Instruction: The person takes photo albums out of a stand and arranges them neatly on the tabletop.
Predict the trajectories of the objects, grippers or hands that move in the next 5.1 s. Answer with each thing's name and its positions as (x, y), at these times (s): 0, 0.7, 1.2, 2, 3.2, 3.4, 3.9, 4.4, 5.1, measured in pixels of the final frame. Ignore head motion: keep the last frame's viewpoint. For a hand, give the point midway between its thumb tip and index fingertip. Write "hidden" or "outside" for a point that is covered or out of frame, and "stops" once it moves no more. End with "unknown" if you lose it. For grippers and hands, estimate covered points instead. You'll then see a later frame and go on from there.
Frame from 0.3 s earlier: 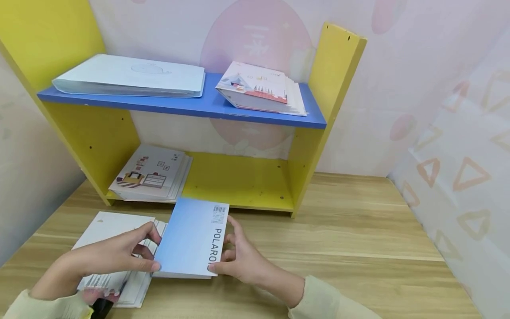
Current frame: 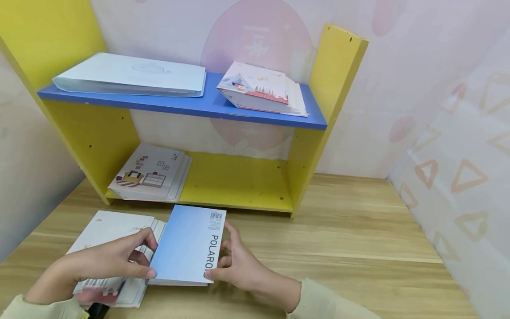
blue Polaroid photo album: (187, 245) (184, 255) (184, 256) (184, 260) stops
left hand: (148, 260) (142, 271) (144, 272) (147, 273) (152, 264) (152, 256) (142, 230) (121, 190) (113, 169)
right hand: (209, 244) (206, 256) (207, 258) (206, 260) (218, 253) (220, 245) (221, 224) (213, 202) (196, 188)

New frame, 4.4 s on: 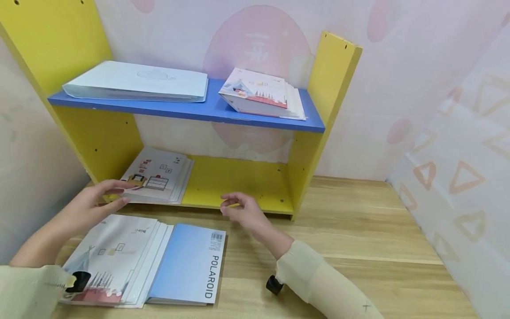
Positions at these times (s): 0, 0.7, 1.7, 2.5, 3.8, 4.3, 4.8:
white photo album with yellow armchair cover: (155, 175) (155, 175) (155, 174) (156, 177) (162, 183) stops
left hand: (125, 193) (118, 173) (128, 182) (126, 184) (132, 184) (138, 185) (137, 184)
right hand: (215, 204) (198, 191) (180, 193) (173, 197) (176, 189) stops

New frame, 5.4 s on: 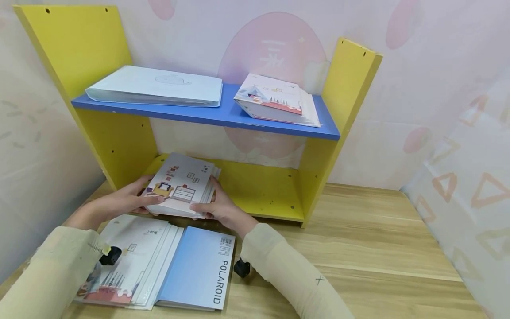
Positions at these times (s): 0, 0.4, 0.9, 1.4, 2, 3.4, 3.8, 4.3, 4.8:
white photo album with yellow armchair cover: (181, 185) (185, 185) (189, 185) (197, 189) (205, 189) (224, 205) (232, 211) (239, 221) (247, 231)
left hand: (154, 185) (159, 187) (164, 186) (173, 189) (179, 192) (199, 209) (205, 212) (213, 223) (220, 233)
right hand: (192, 189) (197, 190) (203, 188) (212, 192) (220, 194) (243, 211) (248, 218) (257, 229) (264, 240)

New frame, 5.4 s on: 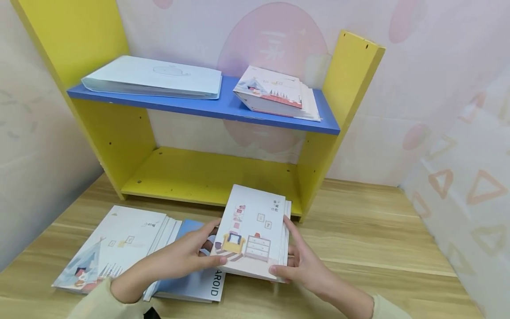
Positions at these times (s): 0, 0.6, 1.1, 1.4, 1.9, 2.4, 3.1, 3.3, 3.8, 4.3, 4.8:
white photo album with yellow armchair cover: (253, 232) (254, 246) (254, 257) (254, 262) (256, 264) (255, 266) stops
left hand: (223, 236) (225, 254) (224, 262) (223, 268) (223, 276) (222, 277) (221, 277) (220, 277) (221, 276) (219, 267) (208, 243)
right hand: (270, 240) (276, 252) (275, 262) (275, 267) (276, 270) (275, 271) (273, 270) (272, 270) (274, 271) (276, 264) (288, 237)

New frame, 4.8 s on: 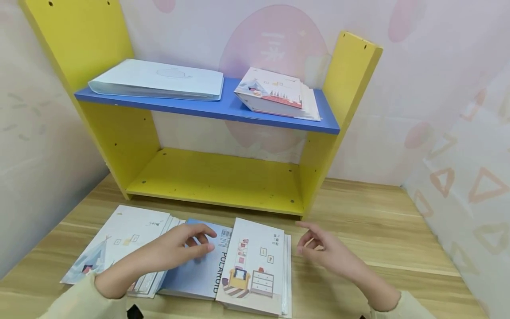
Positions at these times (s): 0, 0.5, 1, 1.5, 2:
left hand: (211, 241) (211, 205) (209, 157) (207, 113) (216, 95)
right hand: (289, 235) (305, 202) (316, 167) (317, 145) (313, 122)

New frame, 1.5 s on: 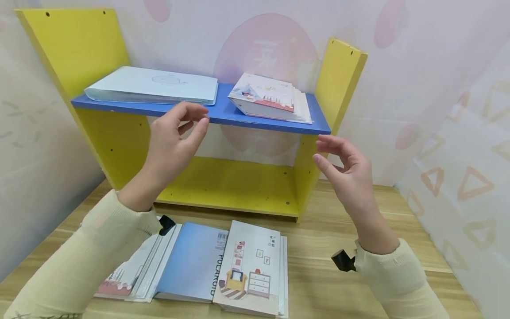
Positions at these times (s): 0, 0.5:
left hand: (202, 117) (210, 100)
right hand: (309, 147) (305, 124)

